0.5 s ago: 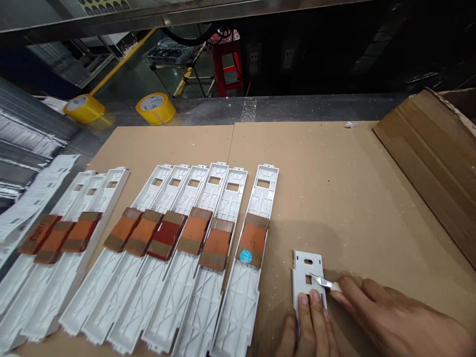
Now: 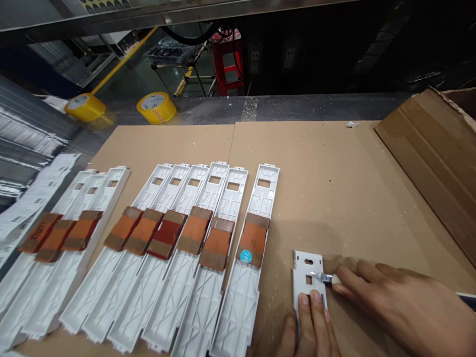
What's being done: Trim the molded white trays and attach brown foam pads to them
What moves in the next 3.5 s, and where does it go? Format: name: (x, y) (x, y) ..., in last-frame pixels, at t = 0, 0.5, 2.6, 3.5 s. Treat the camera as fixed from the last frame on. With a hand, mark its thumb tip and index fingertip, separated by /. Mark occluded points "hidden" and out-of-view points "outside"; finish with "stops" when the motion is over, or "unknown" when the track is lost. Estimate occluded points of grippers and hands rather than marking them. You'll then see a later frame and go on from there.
white molded tray: (311, 312) (310, 312) (302, 328) (306, 320)
small trimming knife: hidden (333, 272) (363, 318) (337, 293)
left hand: (321, 341)/(325, 313) (318, 341)/(321, 311) outside/(312, 339) (303, 334)/(308, 330)

